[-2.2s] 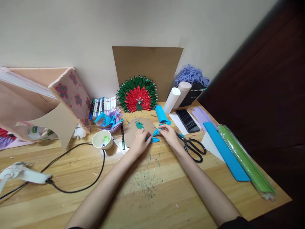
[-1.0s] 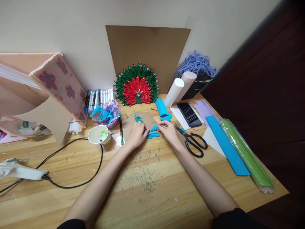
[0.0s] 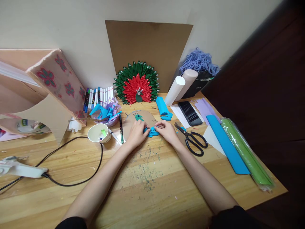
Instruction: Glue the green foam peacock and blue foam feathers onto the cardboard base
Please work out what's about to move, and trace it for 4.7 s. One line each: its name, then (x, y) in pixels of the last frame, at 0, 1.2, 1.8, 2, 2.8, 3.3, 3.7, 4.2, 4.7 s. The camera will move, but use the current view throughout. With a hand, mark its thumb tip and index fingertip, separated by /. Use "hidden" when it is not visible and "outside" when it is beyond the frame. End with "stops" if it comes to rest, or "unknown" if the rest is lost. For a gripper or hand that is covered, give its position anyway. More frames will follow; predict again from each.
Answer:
left hand: (150, 130)/(148, 129) (131, 111)/(135, 118) (145, 136)/(145, 134) (145, 135)/(145, 134) (145, 135)/(147, 136) (145, 136)/(147, 135) (145, 136)/(147, 135) (145, 134)/(147, 135) (146, 133)/(146, 135)
right hand: (155, 128)/(155, 126) (158, 126)/(157, 125) (157, 129)/(157, 128) (156, 133)/(155, 135) (153, 135)/(152, 136) stops

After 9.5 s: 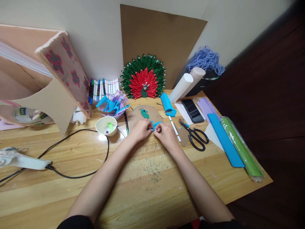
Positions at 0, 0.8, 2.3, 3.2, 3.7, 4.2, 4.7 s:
left hand: (151, 130)/(152, 129) (152, 128)/(152, 130) (151, 126)/(152, 128) (151, 126)/(152, 128) (151, 126)/(152, 128) (158, 126)/(158, 128) (167, 130)/(169, 130)
right hand: (157, 130)/(157, 131) (159, 128)/(158, 129) (155, 129)/(154, 131) (155, 130)/(153, 132) (155, 130)/(154, 132) (165, 128)/(164, 128) (170, 131)/(168, 130)

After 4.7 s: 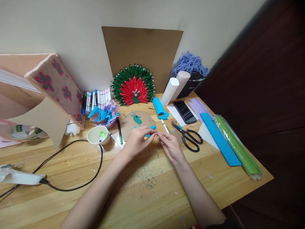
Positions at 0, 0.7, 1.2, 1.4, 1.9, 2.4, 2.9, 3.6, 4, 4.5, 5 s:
left hand: (156, 135)/(158, 134) (158, 133)/(160, 135) (161, 140)/(163, 142) (160, 142)/(160, 143) (158, 140)/(159, 142) (160, 143)/(161, 145) (159, 144)/(160, 146) (160, 142)/(162, 143) (160, 143)/(162, 144) (158, 139)/(159, 140) (160, 140)/(161, 141)
right hand: (159, 135)/(158, 135) (161, 137)/(164, 136) (161, 138)/(165, 139) (161, 139)/(163, 140) (161, 140)/(165, 141) (162, 140)/(165, 141) (161, 141)/(165, 142) (162, 139)/(166, 140) (162, 138)/(164, 140) (161, 141)/(162, 143) (162, 140)/(163, 138)

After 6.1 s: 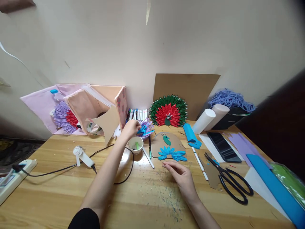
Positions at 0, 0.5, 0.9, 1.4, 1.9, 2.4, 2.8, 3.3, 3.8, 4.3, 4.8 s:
blue foam feather: (180, 153) (180, 153) (180, 153) (180, 153) (177, 152) (178, 152) (176, 150) (177, 150) (187, 144) (144, 163) (83, 179)
left hand: (141, 127)/(141, 129) (142, 124)/(142, 126) (161, 132)/(161, 130) (176, 157)/(178, 156) (177, 150)/(175, 150) (176, 149)/(174, 150) (174, 147)/(173, 149) (174, 147)/(173, 149) (175, 146)/(176, 148) (147, 178)/(154, 178) (79, 186)/(88, 183)
right hand: (166, 165)/(163, 164) (170, 168)/(167, 167) (191, 156)/(187, 155) (184, 151)/(184, 150) (181, 151)/(180, 151) (182, 150)/(181, 148) (180, 151)/(179, 148) (184, 152)/(182, 149) (194, 147)/(192, 144) (145, 197)/(136, 196) (86, 173)/(90, 161)

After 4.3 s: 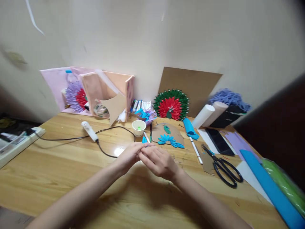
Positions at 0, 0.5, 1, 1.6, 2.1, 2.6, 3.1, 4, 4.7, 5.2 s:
blue foam feather: (144, 140) (79, 150) (70, 147) (72, 149) (72, 149) (73, 149) (68, 150) (105, 149) (171, 138) (183, 138)
white hot glue gun: (89, 130) (88, 132) (96, 133) (95, 143) (95, 143) (95, 143) (91, 138) (88, 131) stops
left hand: (149, 144)/(155, 147) (85, 149)/(91, 151) (72, 147)/(78, 151) (75, 149)/(77, 156) (75, 149)/(76, 157) (75, 149)/(77, 156) (70, 150)/(77, 153) (105, 149)/(108, 148) (177, 140)/(172, 137) (186, 137)/(180, 141)
right hand: (146, 158)/(137, 157) (91, 141)/(95, 133) (91, 142)/(91, 142) (91, 151)/(90, 151) (91, 151)/(91, 152) (92, 151)/(93, 154) (89, 145)/(92, 149) (109, 158)/(101, 156) (188, 137)/(188, 133) (186, 138)/(185, 133)

